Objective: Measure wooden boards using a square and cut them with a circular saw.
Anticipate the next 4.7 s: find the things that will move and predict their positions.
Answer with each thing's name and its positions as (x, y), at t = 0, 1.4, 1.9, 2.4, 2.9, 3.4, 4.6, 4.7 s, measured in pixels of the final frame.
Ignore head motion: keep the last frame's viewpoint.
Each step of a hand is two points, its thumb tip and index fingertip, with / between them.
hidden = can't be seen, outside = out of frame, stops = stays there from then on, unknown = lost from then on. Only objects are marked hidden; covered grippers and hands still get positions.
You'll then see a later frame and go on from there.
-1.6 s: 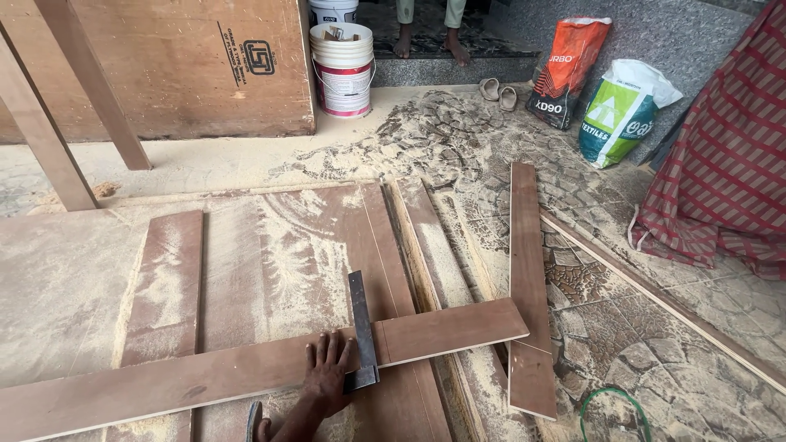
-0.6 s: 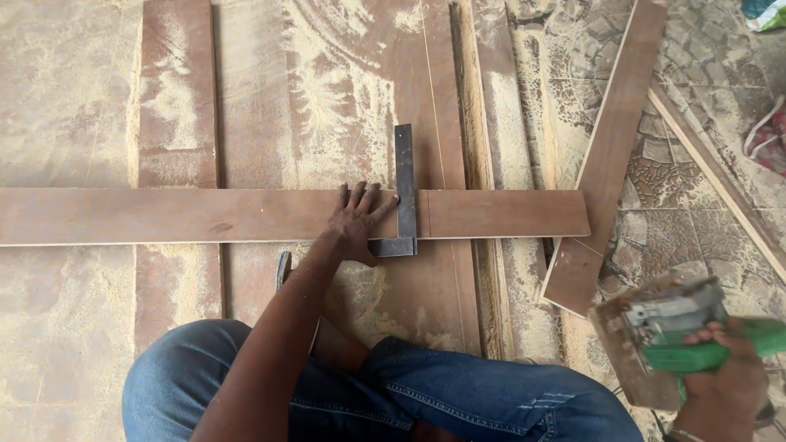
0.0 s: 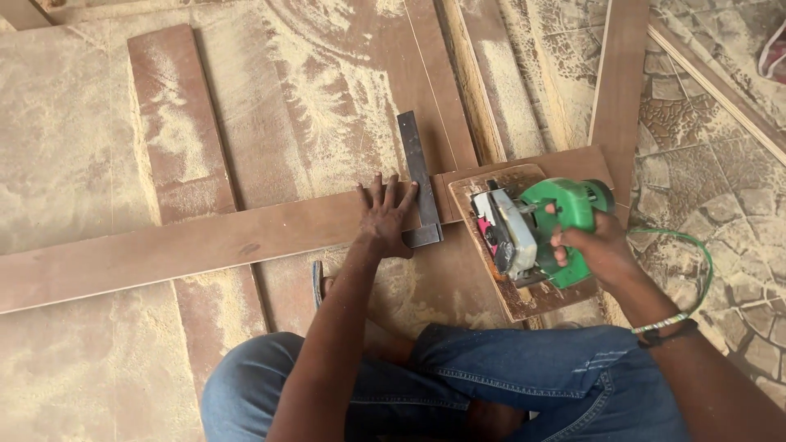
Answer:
green circular saw: (534, 233) (500, 246) (498, 244) (494, 243) (492, 242) stops
black metal try square: (420, 187) (420, 187) (420, 187) (420, 187) (420, 187) (420, 187) (407, 180) (406, 178)
left hand: (405, 260)/(414, 182) (406, 261)/(417, 185) (403, 260)/(416, 183) (402, 259)/(413, 182) (401, 257)/(413, 181) (401, 255)/(413, 179) (401, 226)/(406, 178) (402, 226)/(406, 178)
right hand: (558, 240)/(549, 216) (545, 225)/(513, 251) (544, 226)/(515, 253) (540, 225)/(510, 249) (538, 223)/(506, 245) (539, 216)/(510, 243) (534, 213)/(506, 238) (533, 213)/(506, 239)

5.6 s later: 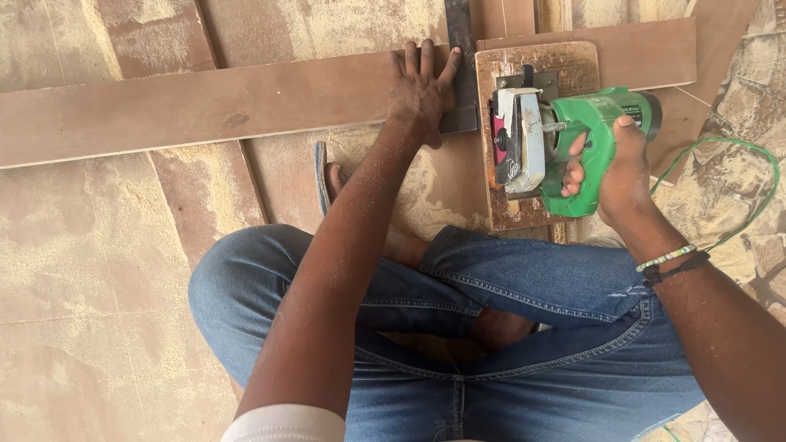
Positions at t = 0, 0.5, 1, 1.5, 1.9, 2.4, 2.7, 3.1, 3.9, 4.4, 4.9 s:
green circular saw: (553, 136) (551, 137) (551, 137) (550, 135) (548, 132) (546, 130) (546, 129) (544, 129) (539, 125) (536, 122) (534, 120)
black metal try square: (463, 52) (441, 82) stops
right hand: (631, 114)/(578, 149) (633, 118)/(577, 149) (634, 118)/(577, 150) (634, 115)/(576, 149) (633, 112)/(575, 145) (631, 109)/(573, 144) (631, 109)/(572, 143) (624, 108)/(569, 140) (622, 103)/(566, 135) (618, 95)/(565, 129) (616, 89)/(562, 123)

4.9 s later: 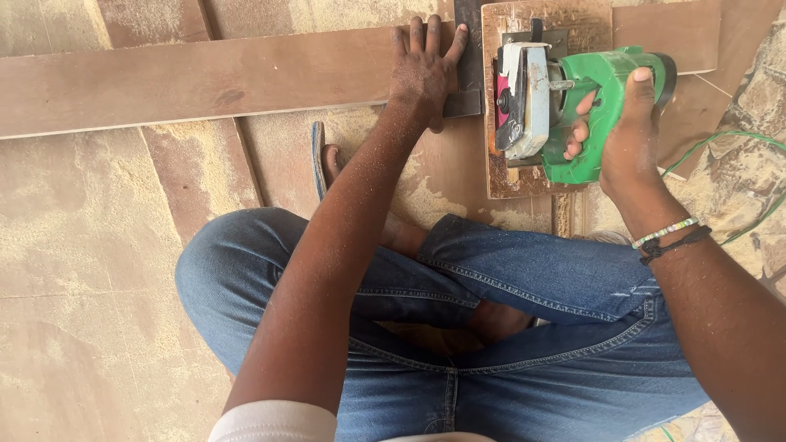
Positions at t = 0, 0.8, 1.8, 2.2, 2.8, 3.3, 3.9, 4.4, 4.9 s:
green circular saw: (559, 101) (558, 96) (560, 85) (561, 84) (550, 74) (547, 69) (547, 49) (545, 38) outside
left hand: (430, 132)/(462, 25) (431, 135)/(462, 29) (428, 137)/(460, 32) (429, 140)/(461, 35) (426, 139)/(458, 34) (425, 140)/(457, 36) (424, 142)/(453, 36) stops
right hand: (654, 65)/(589, 105) (650, 58)/(585, 101) (653, 43)/(589, 85) (653, 44)/(594, 80) (652, 36)/(587, 77) (651, 33)/(586, 72) (646, 4)/(587, 44) outside/(588, 27) outside

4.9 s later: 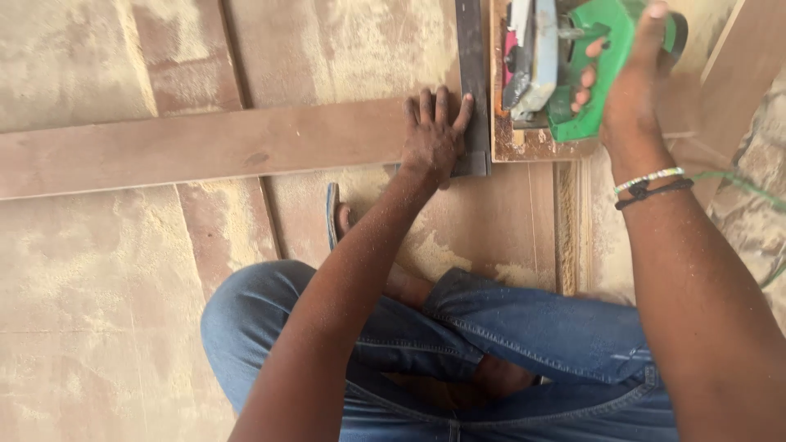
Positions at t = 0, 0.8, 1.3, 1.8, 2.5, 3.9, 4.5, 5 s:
green circular saw: (571, 59) hidden hidden (736, 266) hidden outside stops
black metal try square: (474, 88) (468, 83) (478, 71) (489, 124) (495, 177) stops
brown plywood plank: (233, 145) (233, 145) (207, 111) (138, 91) (178, 127) (339, 119) outside outside
left hand: (436, 191)/(467, 96) (428, 173)/(451, 81) (442, 139)/(462, 108) (457, 190)/(482, 162) (327, 180)/(333, 92) (400, 144)/(433, 181) outside/(628, 18) (684, 234)/(634, 187)

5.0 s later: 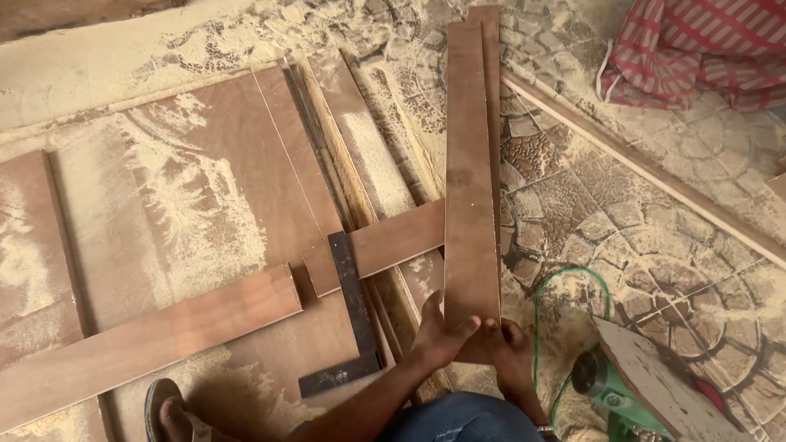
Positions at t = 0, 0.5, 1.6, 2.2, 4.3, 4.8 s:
black metal try square: (356, 317) (356, 317) (377, 310) (376, 313) hidden (365, 295)
brown plywood plank: (470, 190) (485, 161) (507, 152) (491, 172) (475, 160) (475, 160)
brown plywood plank with scored line: (494, 153) (494, 178) (528, 152) (510, 171) (491, 156) (491, 156)
left hand: (479, 323)/(440, 294) (487, 290)/(475, 273) (396, 366)/(396, 345) (399, 363)/(396, 346) (311, 179)/(335, 178) (361, 227)/(394, 228)
right hand: (490, 321)/(484, 323) (507, 267)/(503, 280) (550, 268)/(572, 258) (504, 306)/(536, 290) unknown

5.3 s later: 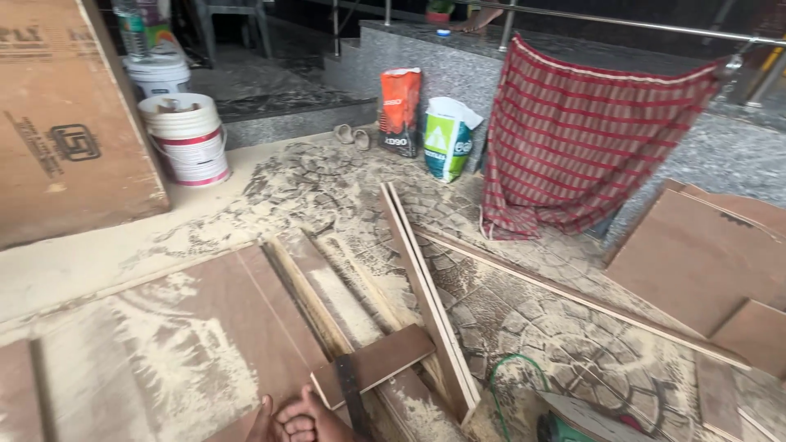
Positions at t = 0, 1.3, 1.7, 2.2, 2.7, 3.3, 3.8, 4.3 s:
black metal try square: (352, 399) (358, 427) (351, 433) outside (338, 437) stops
short plywood offcuts: (375, 365) (375, 365) (375, 365) (375, 365) (366, 362) (361, 337) (323, 346) (300, 398)
left hand: (267, 397)/(310, 407) outside outside outside outside outside/(243, 424) (260, 400)/(236, 405) (200, 407)/(187, 411)
right hand: (310, 390)/(281, 420) (357, 414)/(377, 389) (357, 440)/(378, 391) (362, 426)/(379, 383) (311, 423)/(328, 370) (337, 348)/(344, 322) (379, 307)/(383, 298) (371, 351)/(363, 360)

